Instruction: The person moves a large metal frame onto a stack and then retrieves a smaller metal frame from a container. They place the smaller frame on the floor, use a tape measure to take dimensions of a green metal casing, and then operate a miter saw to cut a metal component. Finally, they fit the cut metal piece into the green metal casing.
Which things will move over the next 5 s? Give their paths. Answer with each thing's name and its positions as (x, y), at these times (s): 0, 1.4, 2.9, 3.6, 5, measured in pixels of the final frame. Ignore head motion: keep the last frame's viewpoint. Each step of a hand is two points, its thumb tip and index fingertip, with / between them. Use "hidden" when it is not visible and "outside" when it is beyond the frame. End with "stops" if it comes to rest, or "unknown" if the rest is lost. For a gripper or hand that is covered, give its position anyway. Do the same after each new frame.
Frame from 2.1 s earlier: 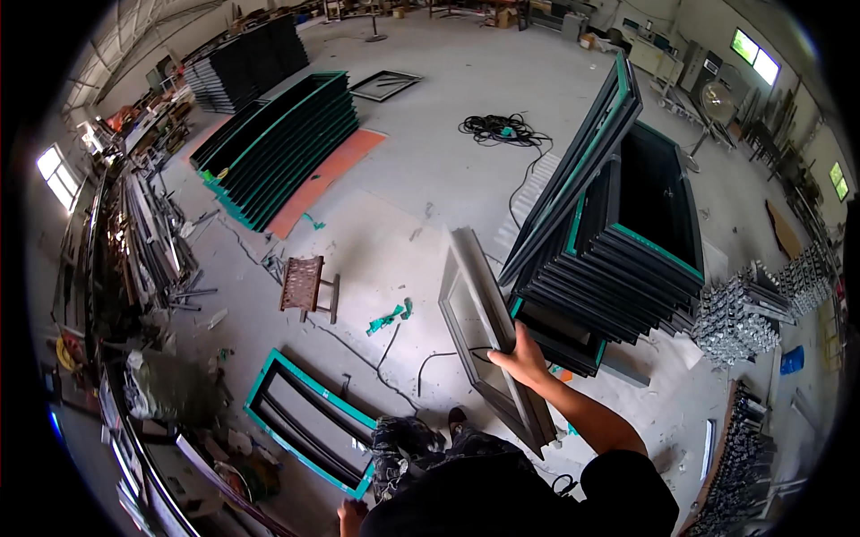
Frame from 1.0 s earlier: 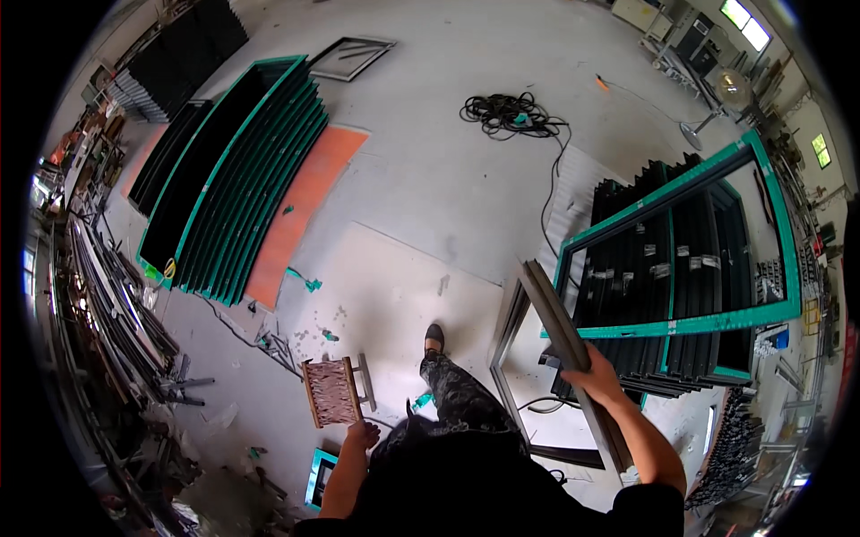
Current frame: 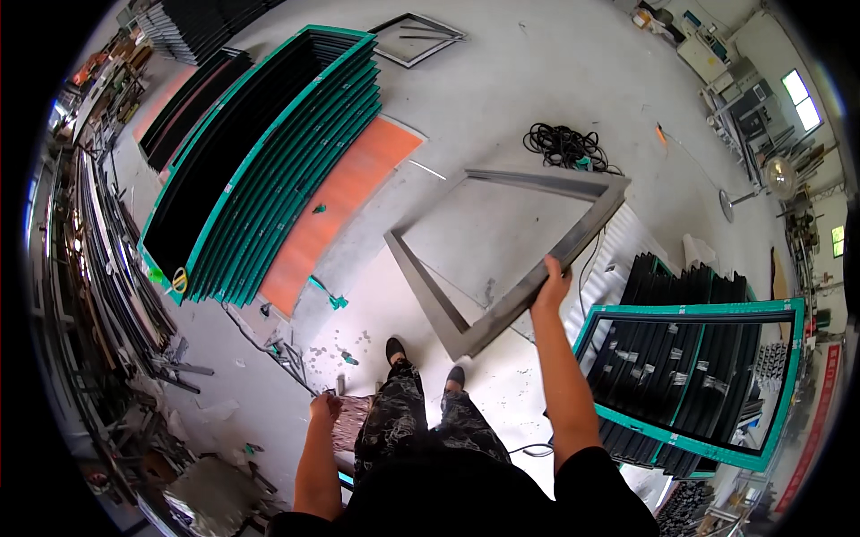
gray metal window frame: (497, 252) (465, 280) (463, 254) stops
left hand: (327, 394)/(331, 395) (395, 292)/(401, 304) (375, 442)/(372, 447) (366, 378)/(366, 382) (371, 361)/(365, 356)
right hand: (546, 261)/(556, 258) (495, 287)/(495, 292) (455, 366)/(454, 368) (470, 415)/(474, 418) (493, 411)/(491, 414)

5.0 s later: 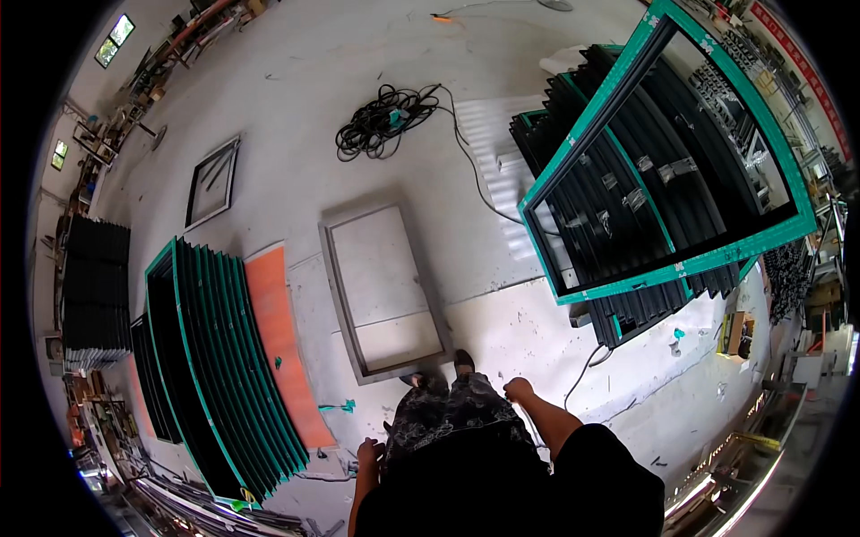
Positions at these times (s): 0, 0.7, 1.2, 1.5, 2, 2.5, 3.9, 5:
yellow-handled scissors: (247, 495) (247, 495) (247, 495) (247, 495) (247, 495) (247, 495) (253, 496) (279, 505)
left hand: (376, 439)/(374, 438) (345, 434)/(355, 435) (358, 463)/(356, 459) (355, 445)/(359, 444) (376, 424)/(386, 431) (373, 435)/(390, 436) (300, 519)/(308, 519) (250, 523)/(247, 521)
right hand: (503, 390)/(505, 393) (475, 397)/(480, 395) (433, 381)/(439, 379) (446, 367)/(452, 364) (432, 322)/(439, 318) (345, 298)/(347, 298) (263, 486)/(258, 488) (293, 504)/(290, 494)

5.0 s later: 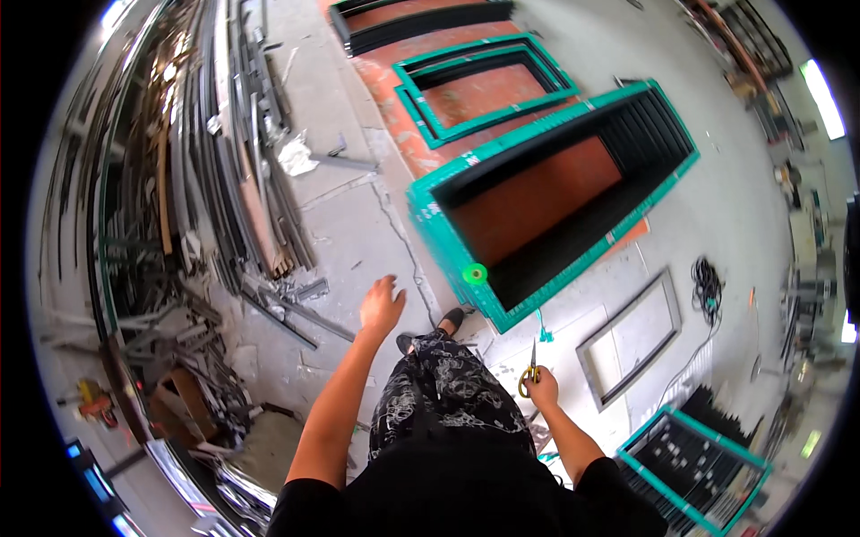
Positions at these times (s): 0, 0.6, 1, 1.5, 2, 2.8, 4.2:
yellow-handled scissors: (531, 372) (468, 374) (478, 375) hidden hidden hidden (501, 332)
bright green tape roll: (474, 274) (475, 270) (466, 276) (467, 264) (463, 286) (495, 255) (409, 408)
long green and black window frame: (564, 199) (564, 199) (564, 199) (564, 199) (564, 192) (569, 181) (570, 194)
left hand: (402, 296)/(392, 282) (456, 288)/(479, 269) (464, 286)/(469, 271) (466, 251)/(467, 263) (432, 192)/(427, 191) (434, 201)/(434, 192) (448, 367)/(441, 365)
right hand: (523, 379)/(533, 369) (480, 366)/(481, 376) (493, 364)/(500, 365) (448, 266)/(482, 257) (446, 285)/(471, 287) (474, 261)/(507, 255) (408, 390)/(419, 404)

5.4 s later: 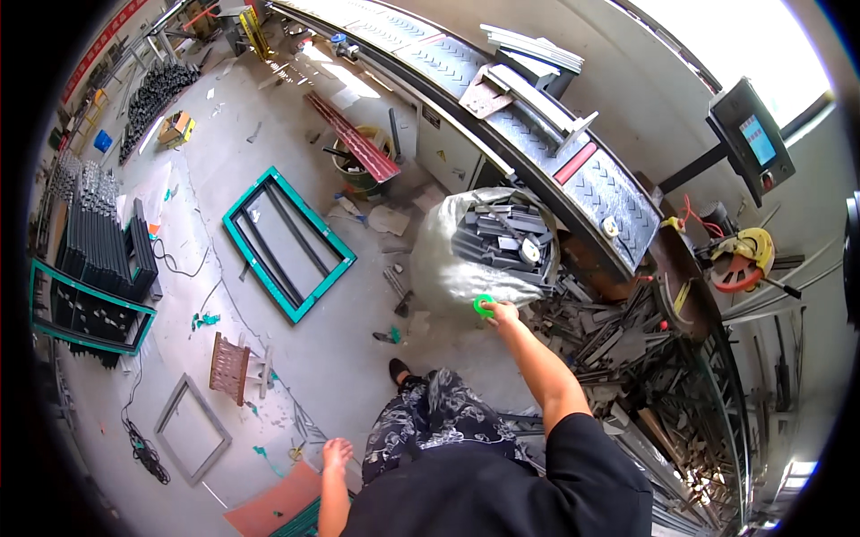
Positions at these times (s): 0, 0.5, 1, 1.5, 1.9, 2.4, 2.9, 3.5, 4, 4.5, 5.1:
bright green tape roll: (484, 306) (490, 285) (487, 288) (487, 288) hidden hidden hidden hidden hidden hidden hidden
tape measure: (610, 227) (610, 227) (569, 324) (485, 458) outside outside outside (268, 526) (284, 535) (289, 519) (291, 511)
left hand: (338, 439)/(341, 440) (380, 416)/(382, 417) (437, 422)/(435, 425) (456, 434)/(464, 436) (406, 536)/(407, 527) outside outside outside outside stops
right hand: (478, 305)/(493, 301) (495, 291)/(505, 280) (587, 231)/(597, 231) (470, 234)/(460, 227) (408, 531)/(398, 533) outside (298, 526)/(302, 525) (274, 526)/(270, 518) (289, 535)/(284, 530) outside outside

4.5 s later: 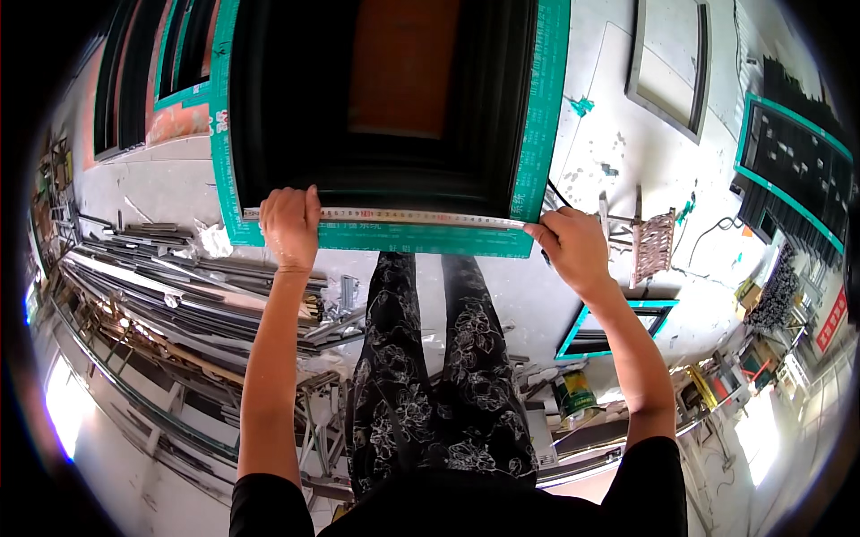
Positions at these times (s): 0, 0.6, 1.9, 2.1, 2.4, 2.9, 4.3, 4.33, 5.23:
tape measure: (551, 239) (547, 241) (542, 249) (539, 251) (537, 253) (536, 250) (522, 259) (522, 261) (507, 245)
long green and black window frame: (383, 87) (383, 87) (383, 87) (383, 87) (383, 87) (383, 87) outside outside outside
left hand: (313, 188)/(305, 209) (307, 193)/(303, 208) (304, 191)/(301, 213) (303, 193)/(300, 214) (301, 194)/(298, 216) (300, 193)/(295, 206) (359, 224)/(361, 209) (358, 224)/(360, 210) (322, 228)/(330, 208)
right hand: (531, 228)/(549, 237) (529, 226)/(554, 235) (524, 231)/(550, 236) (525, 232)/(549, 235) (524, 232)/(548, 233) (522, 232)/(545, 236) (542, 215)/(539, 233) (542, 216)/(540, 236) (539, 192)/(534, 213)

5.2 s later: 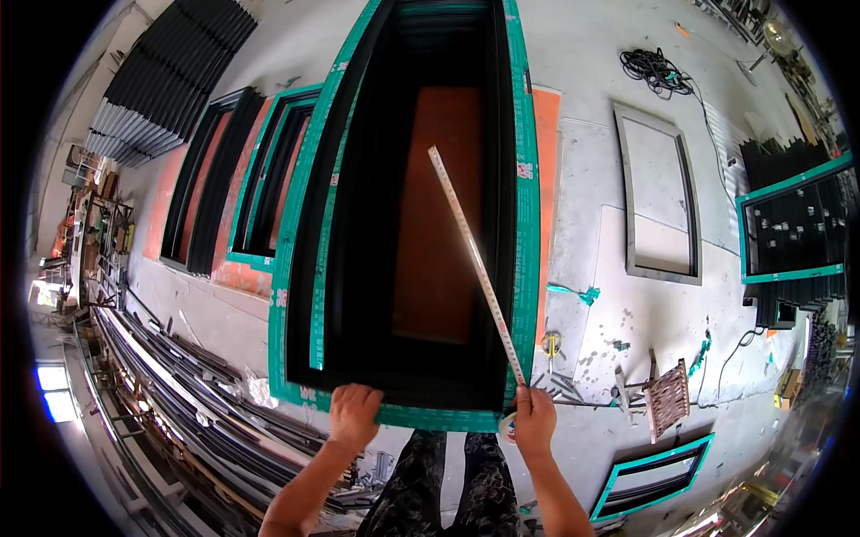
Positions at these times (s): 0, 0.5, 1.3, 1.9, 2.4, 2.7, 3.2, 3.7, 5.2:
tape measure: (512, 427) (530, 347) (536, 402) (526, 402) (529, 395) (528, 396) (525, 395) (525, 396) outside
long green and black window frame: (414, 201) (413, 202) (417, 269) stops
left hand: (373, 409)/(380, 397) (386, 343)/(395, 322) (417, 371)/(408, 372) (391, 361)/(381, 370) (382, 360)/(373, 369) (378, 360)/(370, 365) (374, 360)/(367, 362) (372, 361)/(366, 365) outside
right hand: (521, 388)/(521, 403) (535, 303)/(535, 322) (525, 393)/(542, 394) (519, 391)/(540, 391) (513, 386)/(534, 389) (508, 386)/(531, 388) (504, 387)/(527, 389) (503, 387)/(526, 389) outside

